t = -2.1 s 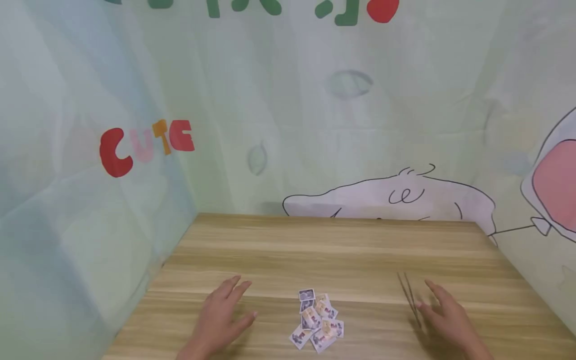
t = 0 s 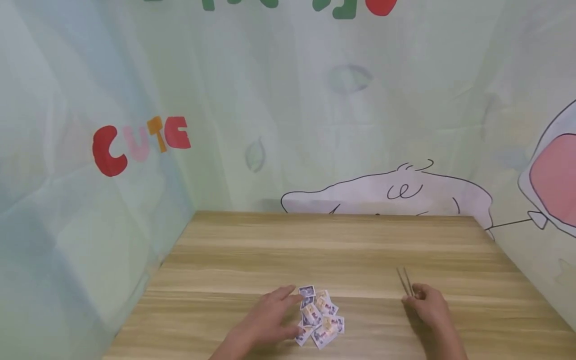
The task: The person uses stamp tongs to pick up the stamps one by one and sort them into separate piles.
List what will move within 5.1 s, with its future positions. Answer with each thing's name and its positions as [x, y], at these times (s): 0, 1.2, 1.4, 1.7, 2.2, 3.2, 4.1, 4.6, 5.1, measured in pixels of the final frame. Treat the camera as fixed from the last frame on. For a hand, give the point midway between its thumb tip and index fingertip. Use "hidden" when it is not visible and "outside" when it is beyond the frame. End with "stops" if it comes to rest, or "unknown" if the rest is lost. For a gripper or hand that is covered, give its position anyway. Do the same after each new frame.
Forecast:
metal stamp tongs: [409, 291] [407, 289] [408, 290] [408, 289] [406, 287] [406, 287] [394, 294] [387, 302] [378, 310]
left hand: [293, 310] [305, 322] stops
right hand: [396, 288] [397, 290] [397, 290] [398, 290] [397, 291] [399, 293] [387, 297] [383, 305] [373, 312]

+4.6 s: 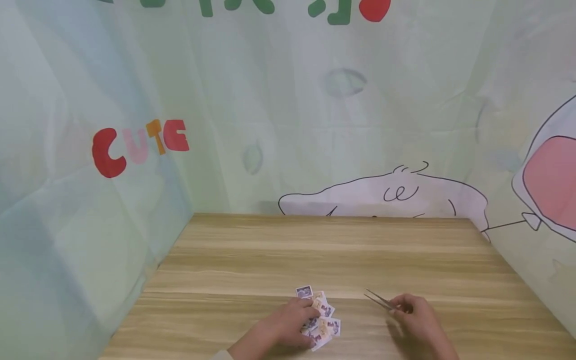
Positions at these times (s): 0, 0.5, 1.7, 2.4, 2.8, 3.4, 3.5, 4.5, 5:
metal stamp tongs: [383, 303] [374, 311] [355, 315] [351, 312] [351, 309] [353, 309] [354, 309] [364, 304] [374, 301]
peach and purple postage stamp: [324, 305] [324, 305] [324, 305] [324, 305] [324, 305] [325, 304] [325, 304] [338, 295] [348, 289]
right hand: [378, 306] [369, 313] [352, 315] [347, 312] [346, 310] [346, 310] [347, 310] [358, 307] [369, 303]

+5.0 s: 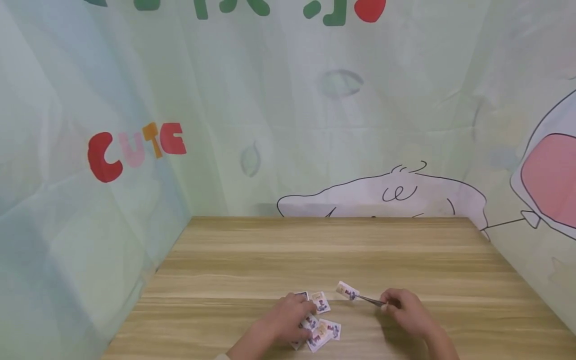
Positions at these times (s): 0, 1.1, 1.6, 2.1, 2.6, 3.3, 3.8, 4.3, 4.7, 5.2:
metal stamp tongs: [374, 302] [409, 284] [418, 281] [419, 281] [417, 277] [415, 274] [416, 275] [418, 274] [415, 277] [405, 284]
peach and purple postage stamp: [347, 291] [383, 267] [394, 265] stops
right hand: [369, 304] [401, 287] [412, 284] [413, 284] [410, 281] [408, 278] [411, 280] [412, 277] [405, 279] [397, 285]

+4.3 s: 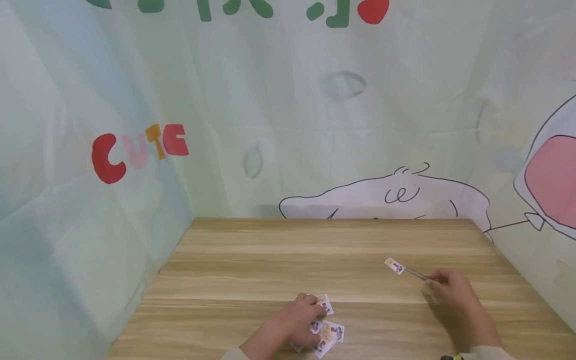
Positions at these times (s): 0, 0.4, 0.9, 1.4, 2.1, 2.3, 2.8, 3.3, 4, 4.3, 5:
metal stamp tongs: [421, 276] [419, 279] [408, 286] [394, 291] [378, 303] [376, 305] [366, 308] [357, 310] [350, 308] [349, 306] [346, 303]
right hand: [415, 279] [409, 281] [400, 287] [386, 291] [371, 303] [369, 305] [358, 308] [350, 309] [344, 307] [343, 306] [339, 301]

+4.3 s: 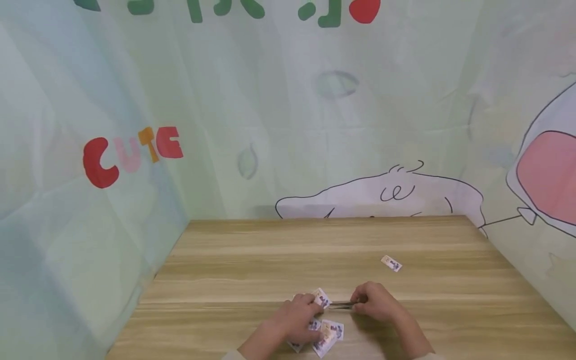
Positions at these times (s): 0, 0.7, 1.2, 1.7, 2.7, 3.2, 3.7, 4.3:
metal stamp tongs: [347, 305] [344, 302] [343, 299] [344, 297] [349, 294] [357, 295] [364, 295] [377, 292]
peach and purple postage stamp: [322, 299] [320, 297] [319, 295] [320, 293] [325, 286] [334, 285] [343, 284] [355, 279]
left hand: [312, 320] [312, 319] [312, 320] [312, 318] [310, 313] [300, 320] [295, 324] [291, 329]
right hand: [340, 305] [337, 300] [337, 298] [338, 297] [344, 294] [352, 295] [360, 296] [372, 294]

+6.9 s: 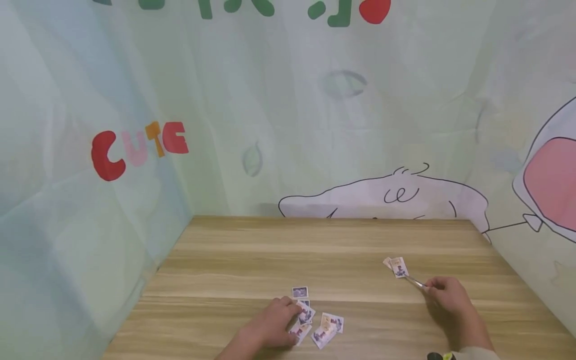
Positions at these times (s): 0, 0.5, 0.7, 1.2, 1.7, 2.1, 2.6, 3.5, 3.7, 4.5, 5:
metal stamp tongs: [419, 285] [420, 284] [420, 284] [420, 290] [412, 290] [407, 288] [396, 290] [375, 306] [369, 307] [352, 315] [342, 314]
right hand: [414, 287] [415, 286] [414, 285] [414, 290] [407, 293] [400, 290] [390, 291] [370, 306] [364, 309] [347, 313] [338, 314]

